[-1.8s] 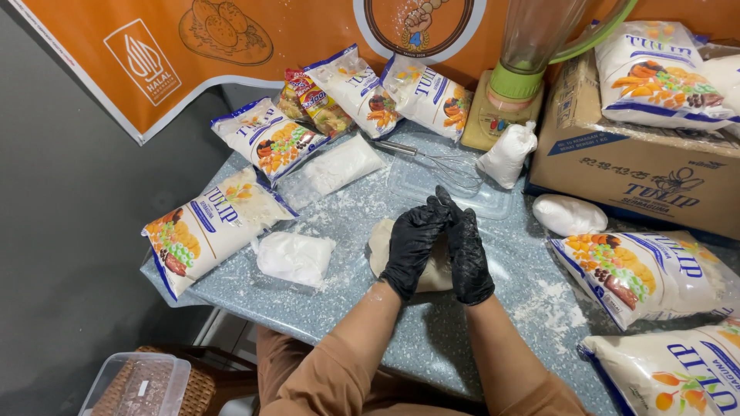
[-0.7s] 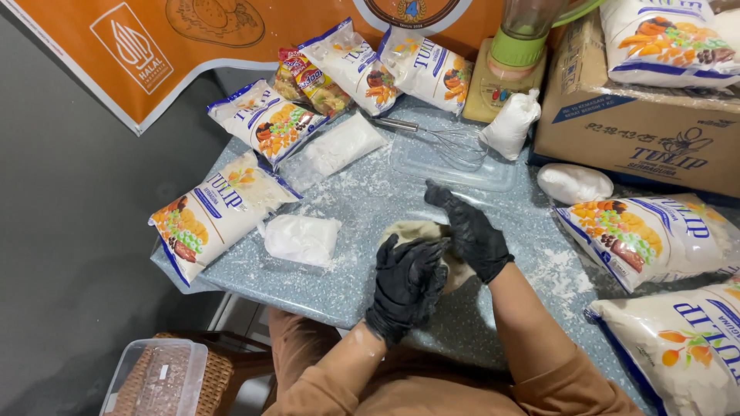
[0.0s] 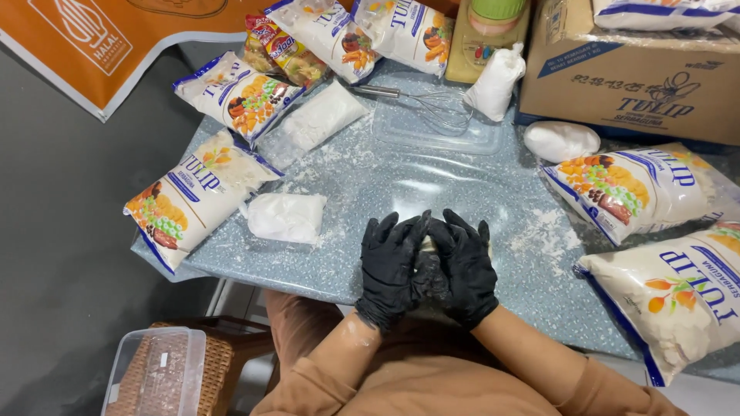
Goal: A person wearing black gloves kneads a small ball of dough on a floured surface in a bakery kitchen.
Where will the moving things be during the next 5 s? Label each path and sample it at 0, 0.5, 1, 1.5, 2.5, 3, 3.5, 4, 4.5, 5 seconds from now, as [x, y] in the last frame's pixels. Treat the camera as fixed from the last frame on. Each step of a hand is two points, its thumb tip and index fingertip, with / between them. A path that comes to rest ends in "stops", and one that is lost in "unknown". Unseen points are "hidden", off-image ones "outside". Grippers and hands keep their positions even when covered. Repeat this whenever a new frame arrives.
pale lump of dough: [427, 257] [418, 235] [417, 210] [423, 219] [431, 222] [412, 239] [395, 227] [399, 225] [400, 210] [402, 198]
left hand: [436, 262]/[429, 217] [410, 199]/[403, 196] [399, 156]/[397, 181] [414, 195]/[394, 189] [402, 224]/[379, 199] [406, 214]/[380, 183] [432, 286]/[433, 273] [413, 216]/[392, 185] [380, 164]/[386, 156] [375, 153]/[390, 155]
right hand: [420, 265]/[427, 221] [423, 211]/[425, 202] [432, 182]/[428, 166] [438, 168]/[429, 179] [467, 187]/[448, 185] [438, 280]/[444, 260] [405, 241]/[414, 233] [397, 215]/[390, 191] [395, 159]/[400, 171] [412, 140]/[400, 156]

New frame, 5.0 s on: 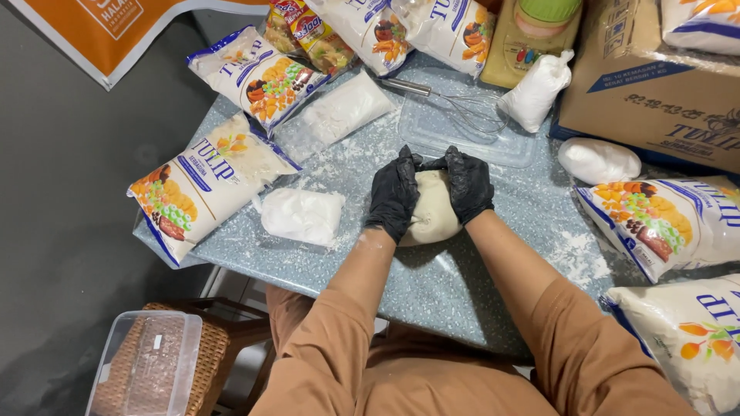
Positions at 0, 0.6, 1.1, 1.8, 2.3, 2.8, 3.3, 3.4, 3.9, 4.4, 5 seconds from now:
pale lump of dough: [430, 208] [430, 203] [433, 210] [442, 267] [463, 281] [468, 285] [467, 295] [465, 294] [465, 259] [451, 216] [460, 191]
left hand: [407, 158]/[421, 160] [403, 160]/[418, 160] [423, 165]/[412, 170] [474, 215]/[462, 175] [475, 284]/[464, 239] [488, 259]/[476, 215] [499, 347]/[492, 285] [497, 338]/[495, 286] [471, 230]/[457, 220] [454, 174]/[456, 169] [460, 153]/[455, 150]
right hand: [449, 148]/[433, 163] [440, 140]/[431, 160] [439, 156]/[435, 166] [455, 227]/[463, 210] [488, 284]/[480, 249] [481, 270]/[490, 222] [459, 324]/[484, 265] [457, 318]/[479, 262] [475, 220]/[472, 210] [459, 199]/[465, 174] [477, 143]/[477, 160]

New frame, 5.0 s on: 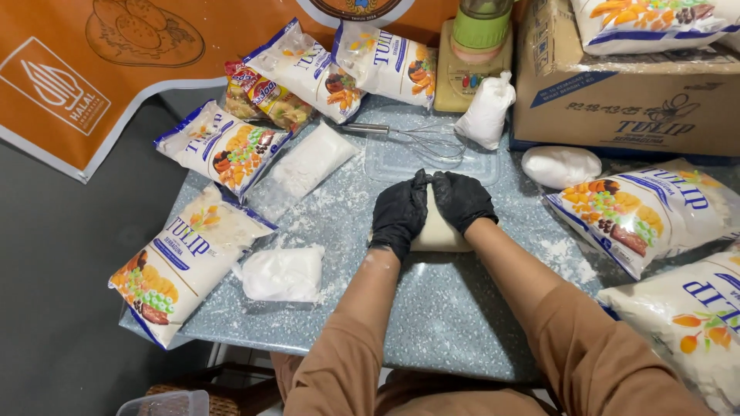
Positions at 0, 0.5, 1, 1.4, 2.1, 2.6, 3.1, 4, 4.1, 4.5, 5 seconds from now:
pale lump of dough: [432, 221] [428, 240] [443, 290] [445, 306] [437, 258] [435, 247] [438, 266] [443, 284] [441, 274] [435, 243] [434, 240]
left hand: [423, 186]/[421, 182] [415, 209]/[411, 189] [421, 266]/[426, 243] [464, 318]/[459, 274] [436, 217]/[425, 217] [426, 194]/[420, 206] [437, 251]/[419, 222] [453, 314]/[442, 269] [448, 294]/[438, 252] [427, 207]/[414, 197] [424, 212]/[414, 180]
right hand: [436, 174]/[442, 188] [441, 213]/[444, 204] [470, 298]/[457, 277] [448, 317]/[446, 284] [430, 218]/[437, 205] [424, 193]/[432, 195] [429, 256]/[426, 215] [436, 315]/[442, 264] [432, 298]/[437, 247] [426, 229]/[430, 203] [427, 207]/[428, 181]

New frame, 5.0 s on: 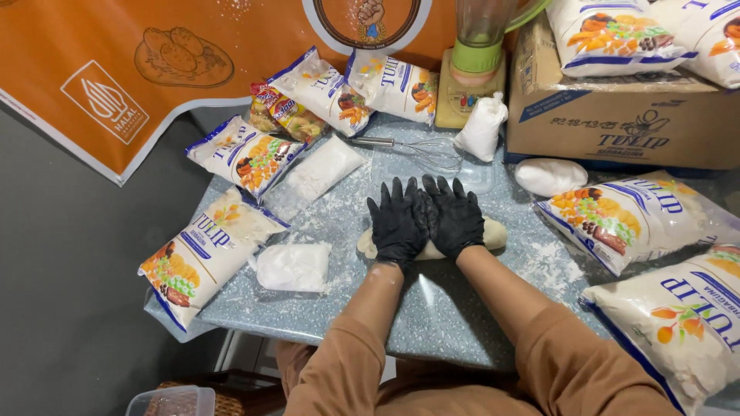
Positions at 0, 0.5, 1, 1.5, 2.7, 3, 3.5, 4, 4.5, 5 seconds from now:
pale lump of dough: [431, 236] [437, 268] [437, 264] [433, 231] [440, 273] [431, 245] [429, 232] [434, 256] [438, 275] [431, 241]
left hand: [422, 210]/[414, 181] [443, 294]/[436, 255] [447, 276]/[442, 238] [431, 189]/[420, 190] [417, 255]/[412, 241] [410, 207]/[401, 226] [408, 189]/[400, 208] [425, 241]/[419, 216] [447, 305]/[430, 266] [425, 223]/[416, 202]
right hand: [425, 204]/[426, 183] [438, 300]/[438, 249] [438, 279]/[436, 237] [410, 207]/[421, 194] [454, 268]/[464, 232] [431, 211]/[448, 225] [425, 187]/[432, 189] [435, 238]/[432, 214] [437, 310]/[451, 256] [426, 235]/[428, 203]

